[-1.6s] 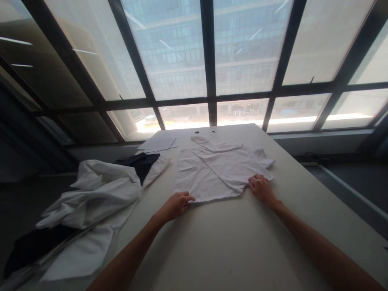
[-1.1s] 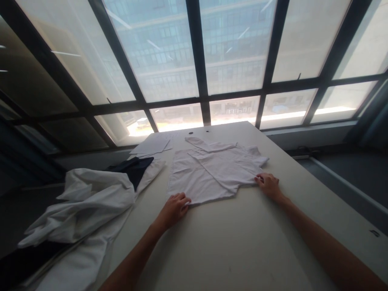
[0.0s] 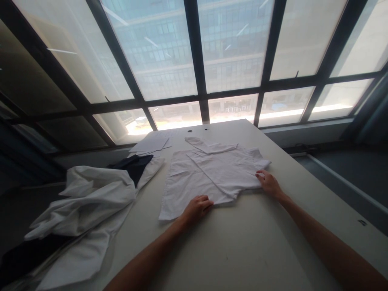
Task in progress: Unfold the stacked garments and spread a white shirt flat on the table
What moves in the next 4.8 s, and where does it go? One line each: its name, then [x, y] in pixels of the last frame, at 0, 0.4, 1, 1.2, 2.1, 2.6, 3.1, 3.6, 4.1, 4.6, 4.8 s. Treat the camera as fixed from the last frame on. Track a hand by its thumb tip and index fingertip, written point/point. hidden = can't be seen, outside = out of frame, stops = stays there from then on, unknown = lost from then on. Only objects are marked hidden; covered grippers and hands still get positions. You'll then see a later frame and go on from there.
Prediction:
white shirt: [211, 174] [211, 175] [212, 174] [212, 175] [213, 179] [212, 178] [210, 181] [210, 196] stops
left hand: [213, 206]/[214, 208] [211, 194]/[211, 197] [207, 178]/[204, 169] [212, 181]/[210, 177] [238, 203]/[237, 208] [245, 193]/[250, 184] [231, 187]/[231, 177] [232, 182]/[233, 173] [204, 171]/[203, 164] stops
right hand: [257, 174]/[256, 173] [258, 180]/[258, 174] [262, 180]/[261, 176] [261, 178]/[261, 174] [263, 179]/[261, 176] [253, 183]/[252, 176] [258, 186]/[255, 176] [250, 183]/[249, 173] [234, 185]/[243, 176] [268, 185]/[280, 180] [249, 183]/[252, 174]

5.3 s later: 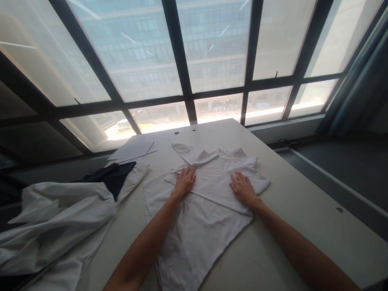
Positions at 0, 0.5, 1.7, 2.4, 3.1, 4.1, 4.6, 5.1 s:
left hand: [197, 176]/[196, 168] [217, 187]/[216, 177] [177, 182]/[176, 174] [208, 197]/[209, 186] [207, 198]/[209, 186] unknown
right hand: [231, 184]/[231, 175] [233, 184]/[231, 175] [225, 193]/[227, 182] [228, 190]/[230, 180] [231, 186]/[234, 176] [246, 179]/[250, 172] [241, 180]/[242, 172] [232, 186]/[235, 177]

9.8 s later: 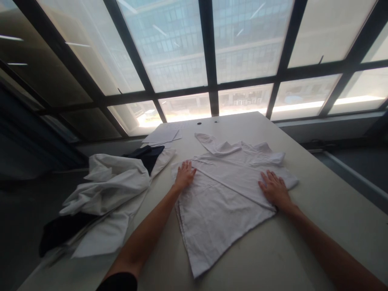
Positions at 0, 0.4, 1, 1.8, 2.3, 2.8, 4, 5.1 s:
left hand: [194, 169]/[190, 163] [184, 169]/[180, 164] [204, 177]/[200, 168] [192, 166]/[195, 166] [191, 166]/[193, 168] [198, 166]/[199, 163] [203, 168]/[201, 161] unknown

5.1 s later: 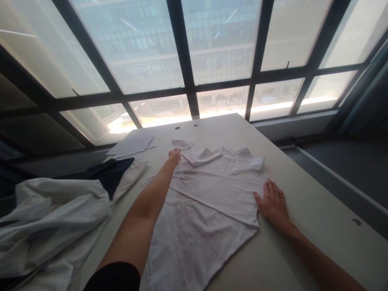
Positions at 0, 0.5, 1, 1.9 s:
right hand: [257, 193]/[267, 183] [256, 194]/[265, 182] [257, 192]/[264, 182] [231, 185]/[227, 180]

